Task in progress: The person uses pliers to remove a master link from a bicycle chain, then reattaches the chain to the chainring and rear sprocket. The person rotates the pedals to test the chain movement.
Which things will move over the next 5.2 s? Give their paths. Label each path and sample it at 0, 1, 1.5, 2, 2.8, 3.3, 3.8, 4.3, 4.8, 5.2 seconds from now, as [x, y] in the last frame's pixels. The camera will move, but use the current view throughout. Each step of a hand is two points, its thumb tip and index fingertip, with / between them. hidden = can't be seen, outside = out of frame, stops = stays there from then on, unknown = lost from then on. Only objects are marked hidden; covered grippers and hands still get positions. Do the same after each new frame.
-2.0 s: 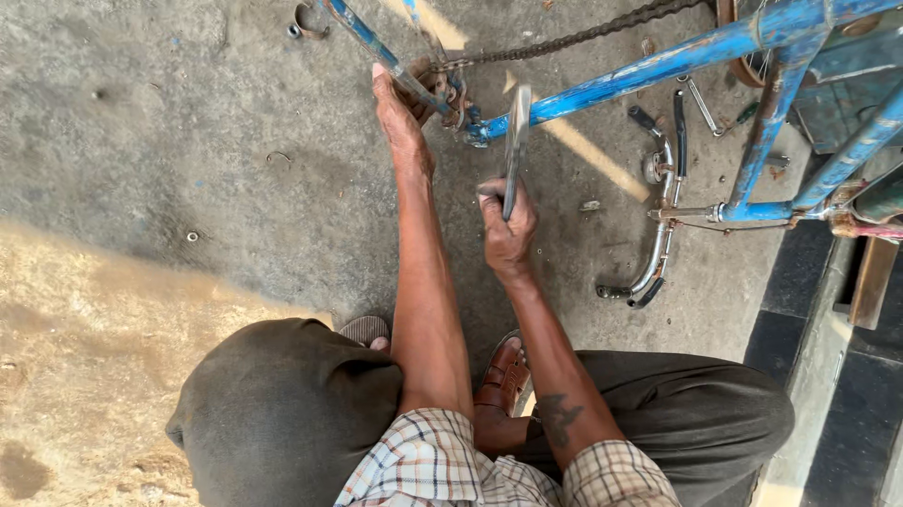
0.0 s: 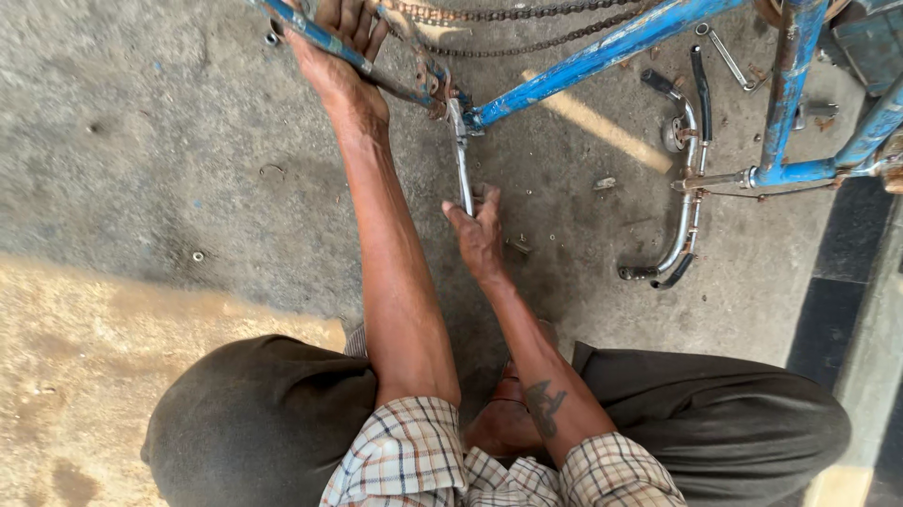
silver pliers: [461, 152] [465, 155] [452, 166] [450, 167] [453, 170] [464, 103] [478, 180] [432, 168] [418, 164] [438, 174]
left hand: [261, 6]/outside outside outside outside outside [356, 5]/outside [379, 9]/[396, 15] outside/[383, 11] [364, 9]/[382, 13] [423, 57]/[431, 68]
right hand: [449, 200]/[471, 187] [437, 172]/[463, 175] [433, 189]/[454, 183] [427, 205]/[439, 202] [443, 208]/[444, 199] [456, 153]/[465, 93] [457, 204]/[459, 198] [415, 216]/[418, 213] [414, 208]/[414, 207] [431, 212]/[431, 210]

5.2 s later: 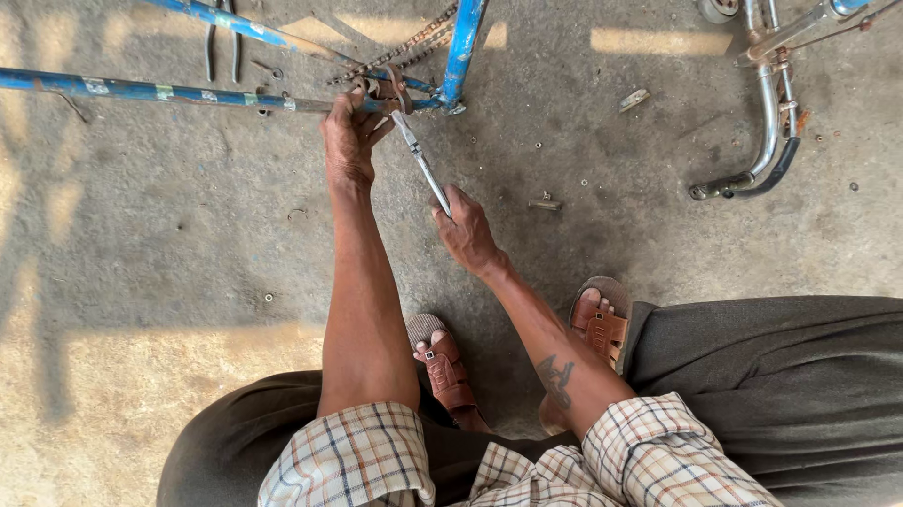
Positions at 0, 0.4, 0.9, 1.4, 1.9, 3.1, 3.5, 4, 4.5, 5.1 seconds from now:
silver pliers: [420, 159] [448, 173] [446, 179] [441, 175] [452, 169] [417, 102] [432, 97] [469, 109] [450, 118] [444, 127]
left hand: [342, 63]/[365, 68] [350, 87]/[372, 81] [386, 60]/[390, 56] [333, 77]/[373, 75] [294, 76]/[354, 65] [278, 46]/[325, 61] [265, 50]/[309, 48] [316, 50]/[365, 62] [332, 57]/[383, 65] [330, 58]/[384, 70]
right hand: [426, 196]/[428, 194] [444, 202]/[452, 195] [450, 209]/[459, 200] [442, 207]/[456, 202] [460, 194]/[471, 179] [465, 116]/[443, 76] [475, 121]/[446, 85] [471, 140]/[470, 126] [457, 144]/[477, 133] [446, 151]/[446, 139]

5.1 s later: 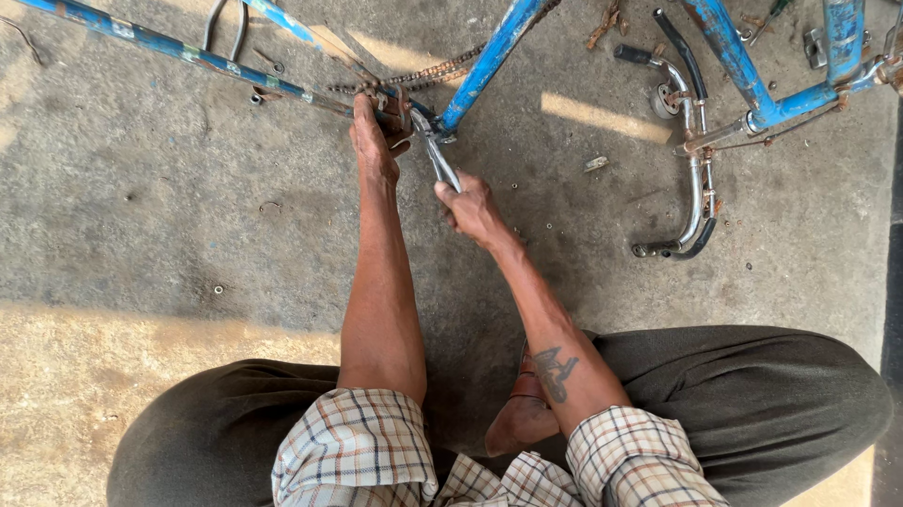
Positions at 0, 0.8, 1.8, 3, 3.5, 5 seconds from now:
silver pliers: [437, 154] [447, 150] [458, 157] [450, 118] [467, 116] [472, 106]
left hand: [351, 68]/[394, 91] [366, 65]/[354, 94] [336, 48]/[383, 82] [363, 70]/[351, 99] [361, 62]/[372, 86] [369, 67]/[391, 105]
right hand: [437, 175]/[436, 165] [444, 175]/[445, 176] [448, 184]/[464, 173] [472, 147]/[495, 150] [468, 130]/[475, 133] [497, 125]/[491, 120]

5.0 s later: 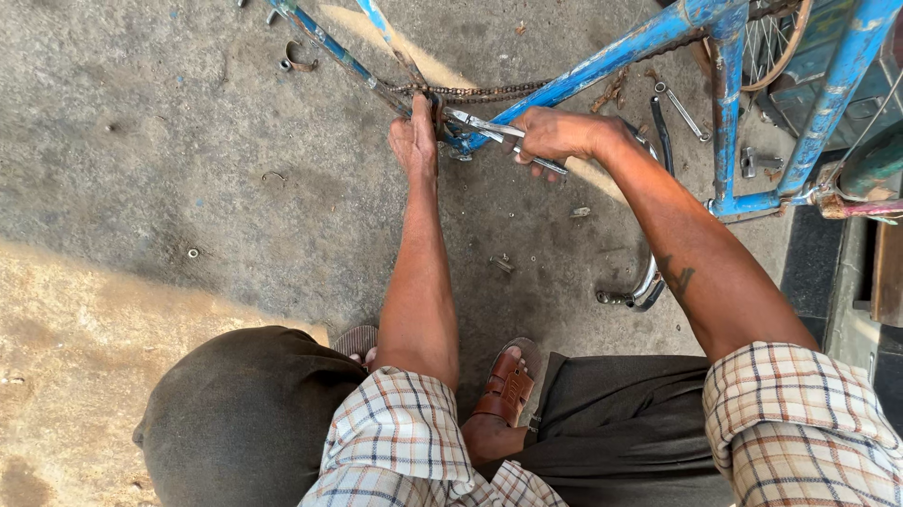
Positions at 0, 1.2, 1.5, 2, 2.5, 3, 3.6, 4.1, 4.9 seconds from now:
silver pliers: [499, 135] [492, 137] [500, 139] [512, 134] [510, 140] [515, 131] [521, 120] stops
dark grey pliers: outside outside outside outside [315, 93] [351, 175] [401, 172] [402, 160] [393, 155]
left hand: [421, 72]/[424, 113] [424, 76]/[426, 117] [439, 103]/[439, 113] [301, 69]/[294, 54] [304, 30]/[300, 31] [364, 189]/[369, 194] [407, 191]/[410, 189] [413, 179]/[410, 173] [398, 170]/[400, 175]
right hand: [520, 159]/[511, 153] [524, 170]/[524, 165] [526, 163]/[517, 161] [540, 158]/[531, 158] [543, 171]/[537, 168] [539, 161]/[539, 160] [546, 147]/[536, 145] [538, 149]/[533, 144] [566, 154]/[552, 140]

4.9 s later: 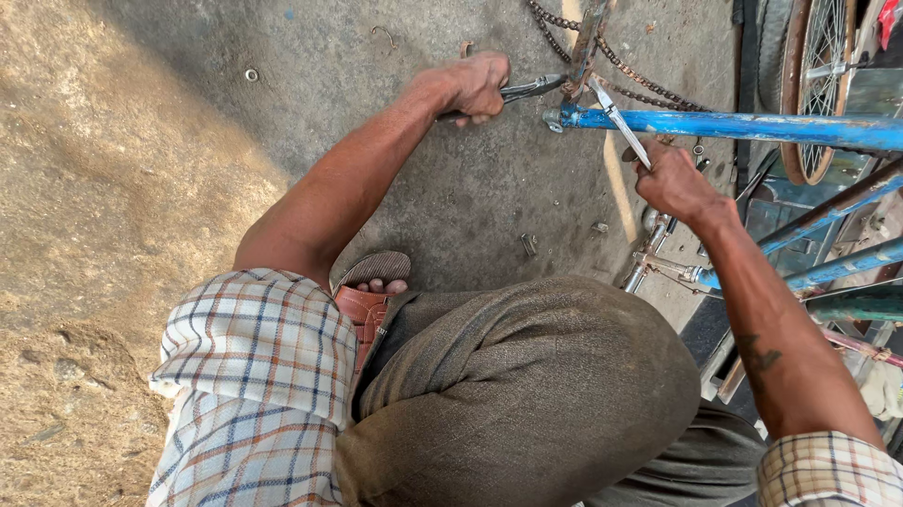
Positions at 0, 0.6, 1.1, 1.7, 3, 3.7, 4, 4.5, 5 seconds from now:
silver pliers: [621, 124] [622, 131] [617, 130] [612, 133] [508, 185] [530, 153] [528, 149] [580, 143] [559, 149]
dark grey pliers: [516, 93] [512, 101] [516, 98] [538, 97] [588, 124] stops
left hand: [495, 108]/[493, 114] [499, 130]/[493, 121] [490, 115]/[489, 99] [512, 133]/[481, 124] [597, 71]/[553, 57] [609, 22]/[563, 30] [608, 15]/[564, 30] [608, 20]/[567, 37] [607, 27]/[559, 42]
right hand: [640, 178]/[631, 157] [630, 173]/[617, 160] [630, 178]/[615, 158] [616, 172]/[608, 165] [526, 217]/[527, 212] [507, 192]/[511, 187] [499, 183]/[505, 178] [544, 186]/[546, 177] [534, 191]/[537, 167]

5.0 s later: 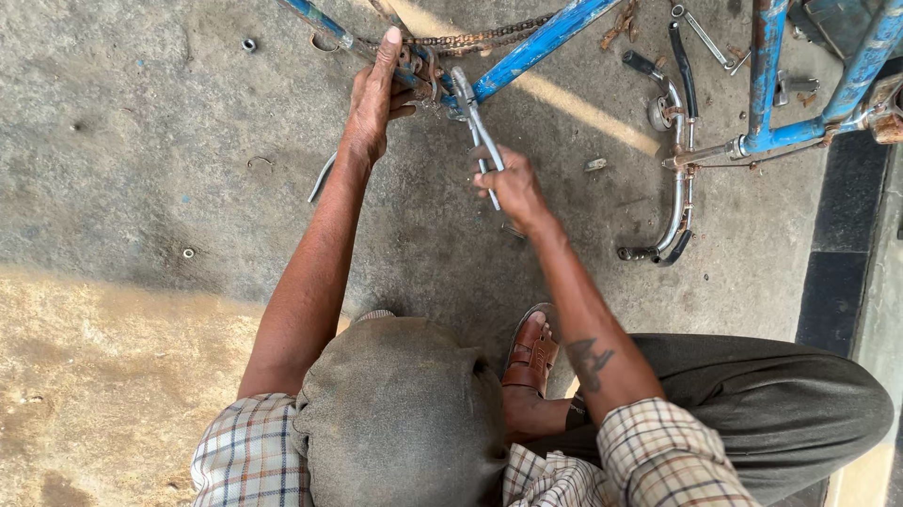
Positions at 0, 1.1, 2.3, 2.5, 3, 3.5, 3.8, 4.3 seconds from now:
silver pliers: [477, 131] [481, 95] [459, 139] [462, 144] [459, 124] [438, 149] [425, 150] [425, 150]
left hand: [392, 28]/[404, 52] [391, 22]/[393, 45] [410, 71]/[412, 68] [400, 75]/[394, 62] [382, 55]/[394, 54] [436, 43]/[441, 55] outside [463, 35]/[441, 31]
right hand: [479, 181]/[470, 158] [539, 132]/[525, 114] [455, 192]/[461, 185] [459, 204]/[469, 197] [449, 193]/[463, 176] [432, 192]/[454, 172] [421, 200]/[445, 188] [422, 183]/[444, 165]

